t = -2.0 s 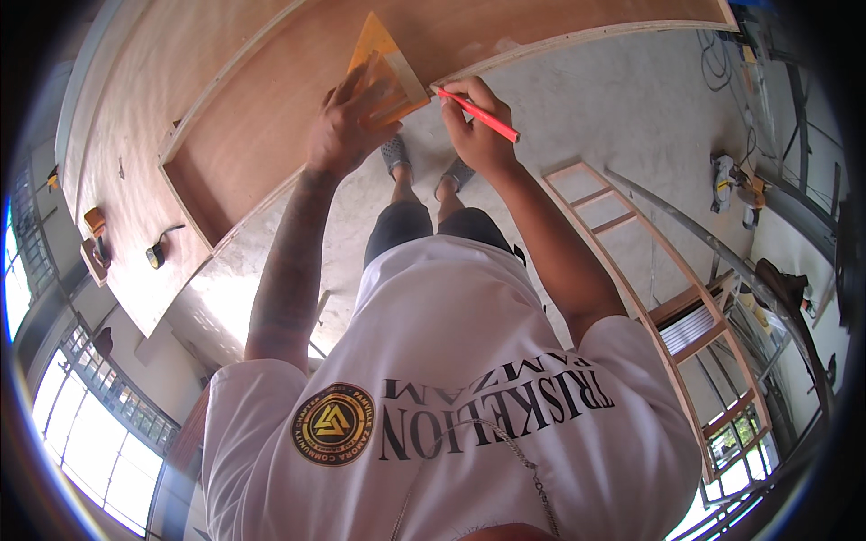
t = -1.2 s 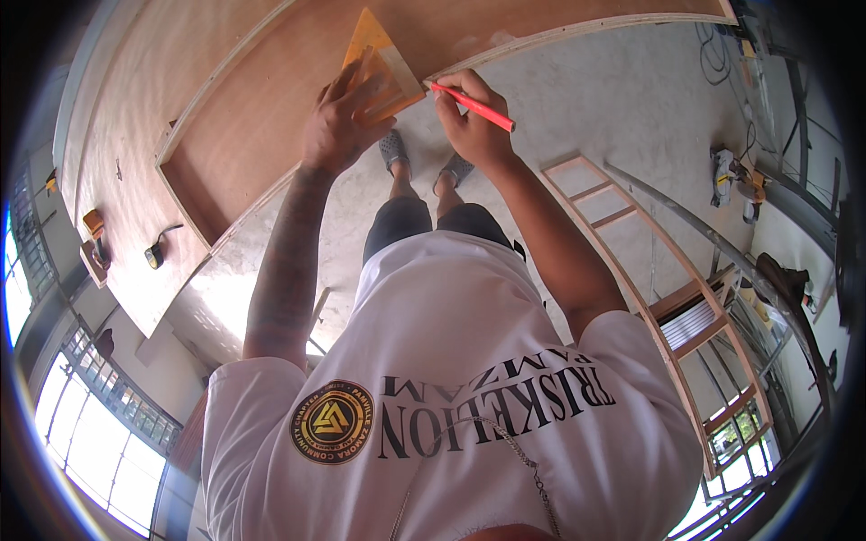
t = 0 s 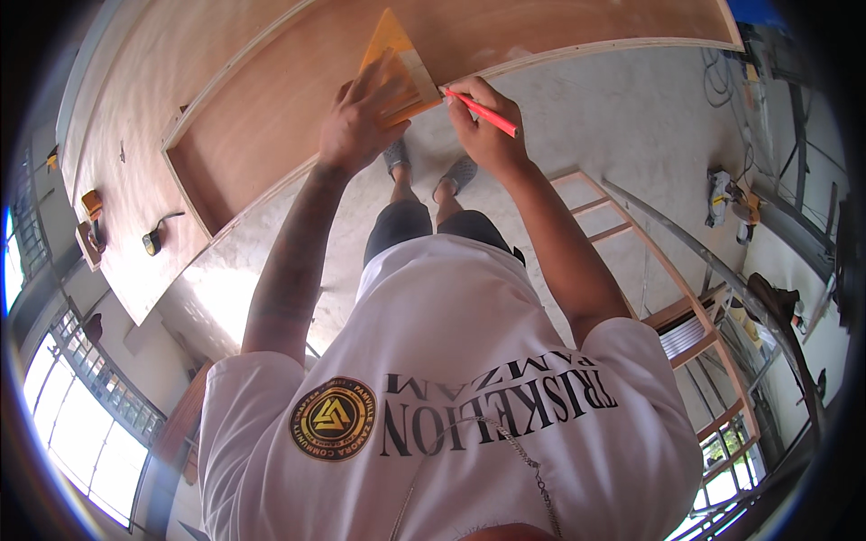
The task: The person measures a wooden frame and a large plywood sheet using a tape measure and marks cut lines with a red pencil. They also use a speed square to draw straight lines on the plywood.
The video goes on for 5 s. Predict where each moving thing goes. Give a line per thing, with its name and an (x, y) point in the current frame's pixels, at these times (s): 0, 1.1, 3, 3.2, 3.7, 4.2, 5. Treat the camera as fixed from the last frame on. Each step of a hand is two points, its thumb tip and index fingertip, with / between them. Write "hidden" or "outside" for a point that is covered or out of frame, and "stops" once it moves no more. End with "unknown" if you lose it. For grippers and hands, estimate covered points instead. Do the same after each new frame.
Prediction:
orange speed square: (399, 72) (615, 8) (654, 11) stops
red carpenter pencil: (482, 112) (666, 145) (708, 58) (708, 59) (706, 59) (704, 61) (708, 75)
left hand: (399, 124)/(405, 81) (604, 54)/(610, 16) (652, 45)/(657, 16) stops
right hand: (452, 96)/(454, 91) (652, 129)/(652, 128) (696, 41)/(695, 40) (695, 43)/(695, 41) (695, 42)/(691, 40) (693, 44)/(693, 40) (699, 63)/(698, 62)

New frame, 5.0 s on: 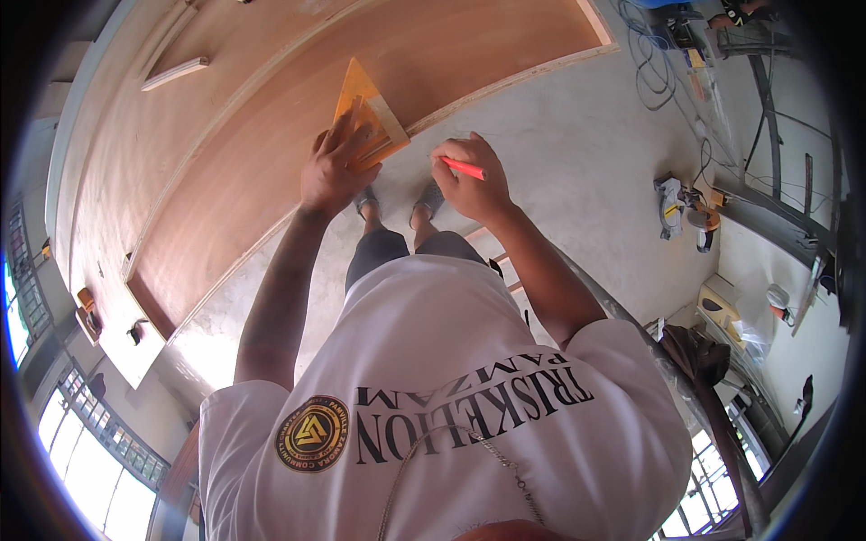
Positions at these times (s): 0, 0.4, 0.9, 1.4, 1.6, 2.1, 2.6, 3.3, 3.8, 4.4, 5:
orange speed square: (367, 118) (364, 121) (229, 209) (203, 277) (172, 308) (145, 334) (124, 343) (129, 314) stops
red carpenter pencil: (461, 166) (508, 187) (523, 240) (440, 217) (393, 254) (366, 271) (341, 287) (318, 332) (300, 322) (295, 329) (290, 336)
left hand: (371, 166)/(370, 127) (377, 172)/(371, 128) (258, 238)/(219, 216) (218, 320)/(185, 304) (188, 342)/(159, 333) (157, 357)/(136, 357) (136, 363)/(118, 363) (139, 335)/(127, 330) stops
right hand: (441, 159)/(439, 157) (496, 188)/(497, 186) (510, 241)/(509, 245) (421, 232)/(419, 235) (374, 273)/(376, 271) (352, 293)/(359, 295) (311, 306)/(311, 309) (299, 343)/(301, 343) (276, 338)/(278, 341) (291, 348)/(296, 348) (268, 353)/(270, 357)

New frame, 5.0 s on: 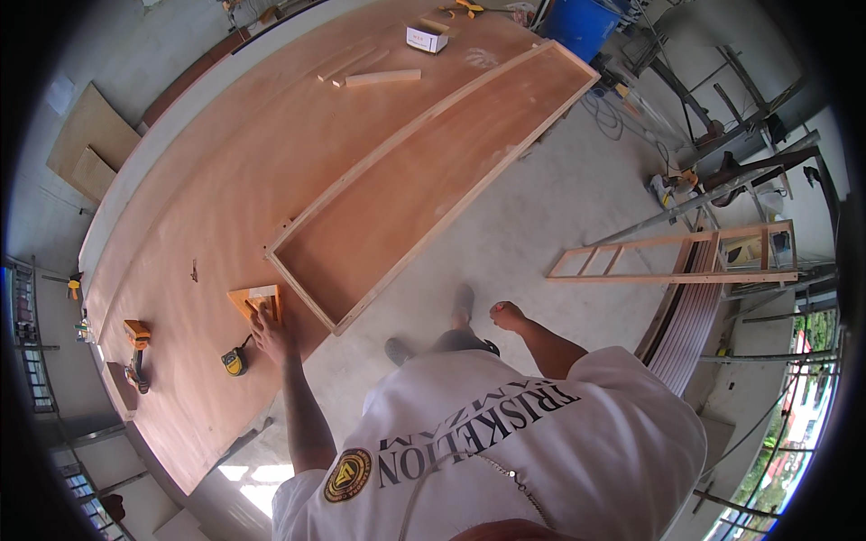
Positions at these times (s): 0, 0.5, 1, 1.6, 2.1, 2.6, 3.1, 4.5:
orange speed square: (258, 302) (265, 303) (267, 317) (264, 306) stops
red carpenter pencil: (498, 307) (510, 321) (430, 245) (326, 284) (253, 312) stops
short thick wooden strip: (383, 77) (383, 77) (383, 77) (383, 77) (383, 77) (383, 77) (392, 52) (543, 89)
left hand: (280, 313)/(259, 304) (289, 319)/(265, 312) (288, 343)/(265, 335) (247, 316)/(225, 313) (414, 175)/(394, 157) (437, 67)/(434, 52) (425, 34)/(423, 31) (583, 96)/(569, 88)
right hand: (491, 314)/(493, 319) (497, 330)/(495, 333) (403, 294)/(408, 291) (408, 279)/(403, 261) (558, 255)/(556, 256) (593, 235)/(592, 238) (613, 171)/(612, 175) (561, 81)/(557, 84)

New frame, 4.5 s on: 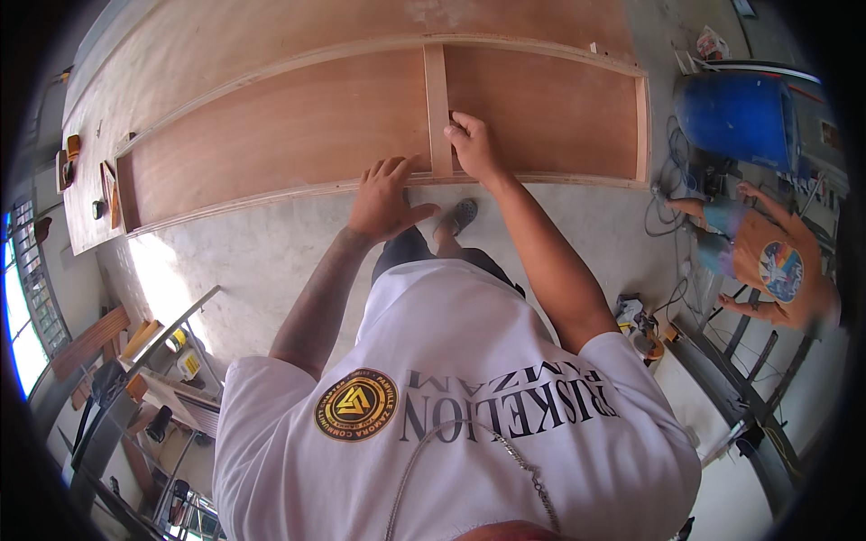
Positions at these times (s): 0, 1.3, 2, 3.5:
short thick wooden strip: (438, 111) (433, 101) (435, 101) (404, 176)
left hand: (425, 193)/(417, 158) (424, 181)/(424, 169) (427, 183)/(426, 170) (302, 303)/(291, 276)
right hand: (447, 128)/(443, 126) (434, 128)/(448, 105) (432, 141)/(451, 108) (455, 246)/(463, 211)

